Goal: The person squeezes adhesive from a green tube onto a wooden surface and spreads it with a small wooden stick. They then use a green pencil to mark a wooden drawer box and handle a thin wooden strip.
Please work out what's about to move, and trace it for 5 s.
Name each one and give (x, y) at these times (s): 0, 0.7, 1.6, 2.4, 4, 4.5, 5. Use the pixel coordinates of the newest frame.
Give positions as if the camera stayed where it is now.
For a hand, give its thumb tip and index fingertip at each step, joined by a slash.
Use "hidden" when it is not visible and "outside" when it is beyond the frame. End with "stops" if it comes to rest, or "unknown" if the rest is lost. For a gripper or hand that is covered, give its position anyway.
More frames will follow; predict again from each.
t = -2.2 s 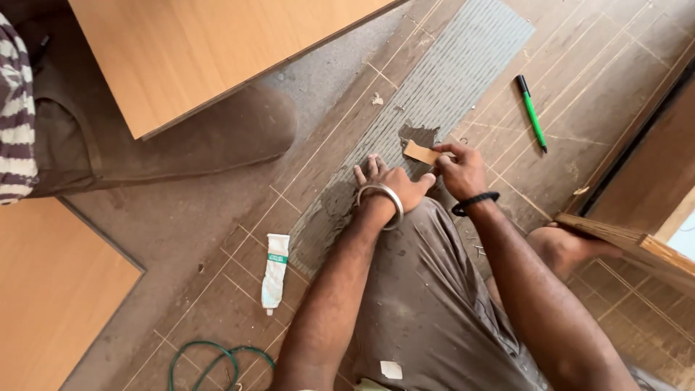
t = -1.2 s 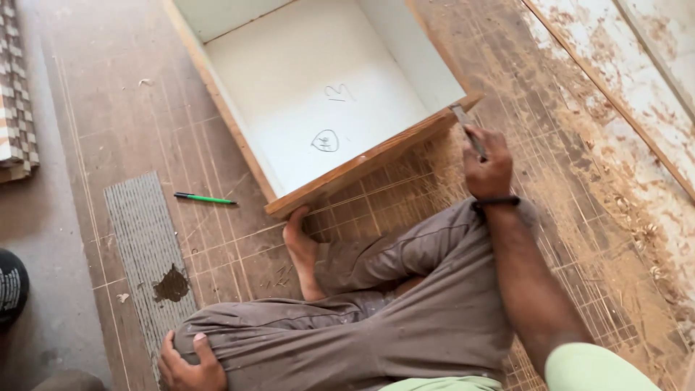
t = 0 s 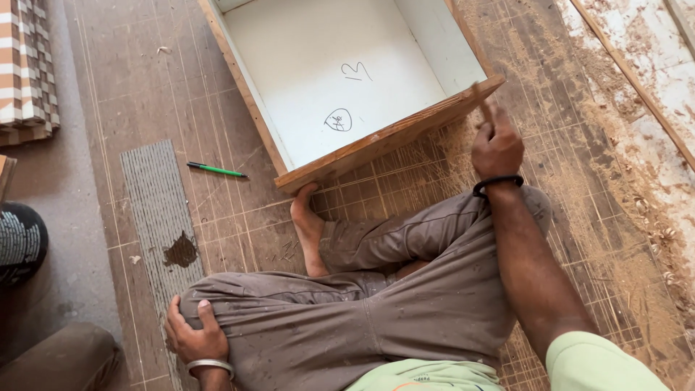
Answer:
small flat wooden spreader stick: (482, 103) (459, 118) (413, 146) (243, 232) (158, 282) (153, 296) (167, 279)
green pencil with black cap: (217, 171) (217, 171) (217, 171) (217, 171) hidden (362, 251) (409, 255)
left hand: (203, 301)/(175, 298) (201, 302)/(176, 298) (198, 306)/(176, 301) (193, 306)/(171, 299) (190, 299)/(178, 289) (190, 318)/(169, 310) outside
right hand: (486, 122)/(484, 109) (472, 119)/(473, 103) (424, 162)/(422, 143) (258, 239)/(249, 231) unknown

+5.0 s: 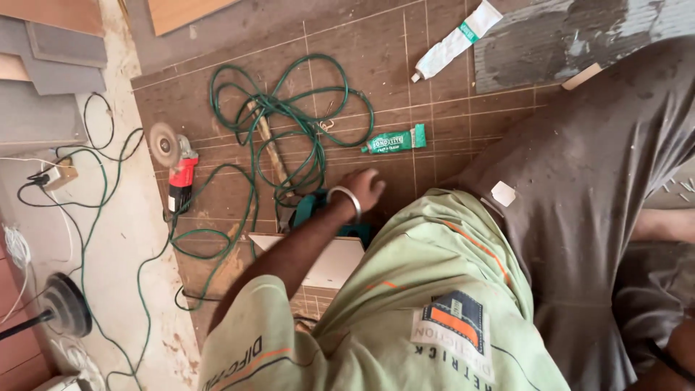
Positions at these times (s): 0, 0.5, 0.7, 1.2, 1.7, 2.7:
left hand: (386, 183)/(378, 171) (529, 159)/(548, 126) (669, 208)/outside outside outside outside
right hand: (639, 246)/(632, 243) outside outside outside outside outside

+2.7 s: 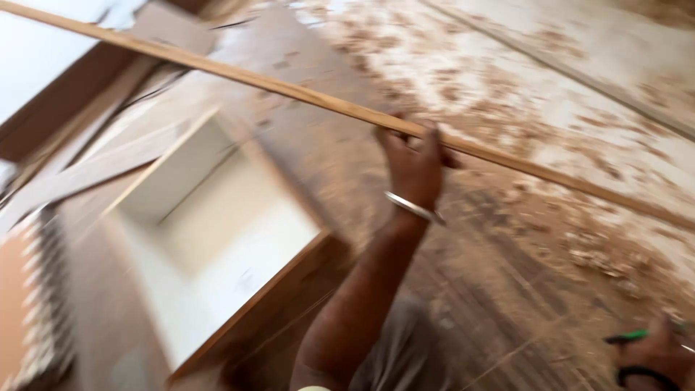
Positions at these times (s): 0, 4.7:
long thin wooden strip: (347, 109) outside
left hand: (431, 126)/(400, 113) outside
right hand: (619, 322)/(637, 317) (413, 352)/(426, 354)

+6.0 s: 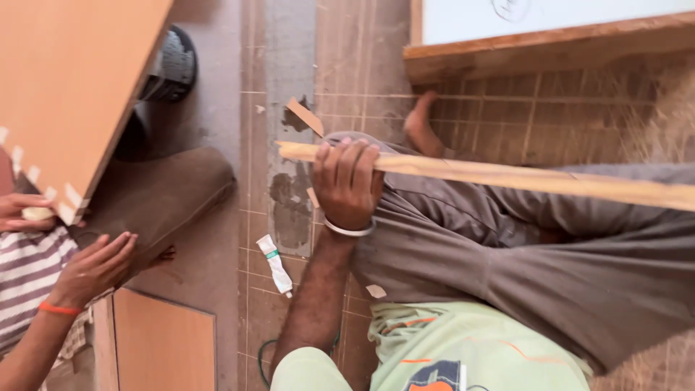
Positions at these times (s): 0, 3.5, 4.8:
long thin wooden strip: (510, 177) outside outside
left hand: (383, 158)/(372, 145) (630, 186)/(599, 165) outside

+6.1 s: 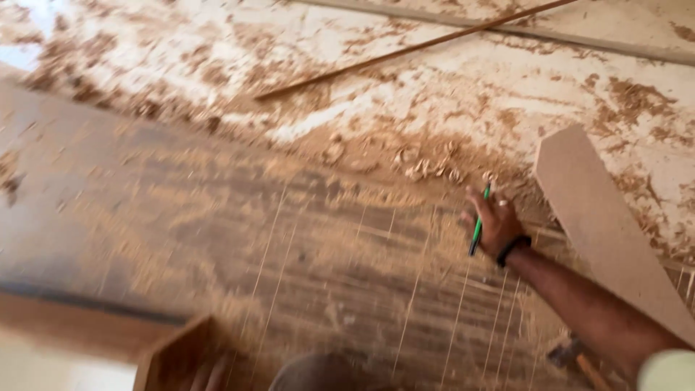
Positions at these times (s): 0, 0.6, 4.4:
green pencil with black cap: (480, 219) (468, 274) (186, 78)
long thin wooden strip: (418, 47) (400, 85) (55, 309)
right hand: (467, 213)/(471, 187) (452, 267)/(459, 237) (148, 102)/(133, 77)

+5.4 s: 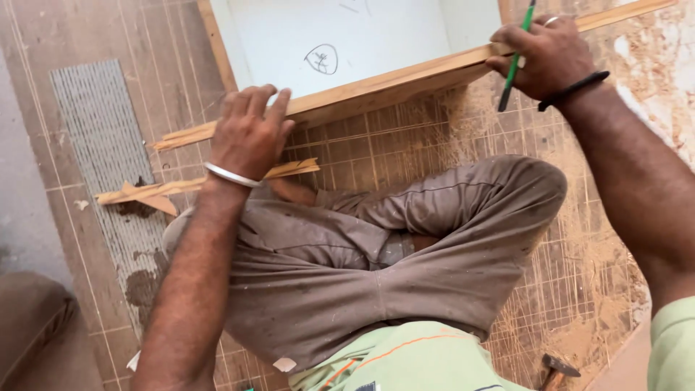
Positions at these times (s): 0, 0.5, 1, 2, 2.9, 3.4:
green pencil with black cap: (517, 54) (490, 62) (487, 61) (522, 179) (549, 262) outside
long thin wooden strip: (418, 73) (417, 71) (428, 68) (412, 73) (412, 73) (436, 76)
short broken wooden strip: (206, 182) (206, 182) (206, 182) (199, 192) (152, 198) (222, 188)
left hand: (290, 122)/(283, 89) (306, 109)/(303, 92) (304, 111)/(300, 96) (314, 200)/(306, 170) (267, 189)/(255, 181) (300, 122)/(276, 105)
right hand: (494, 65)/(506, 47) (466, 70)/(473, 49) (465, 70)/(470, 52) (500, 174)/(515, 161) (535, 248)/(584, 225) outside

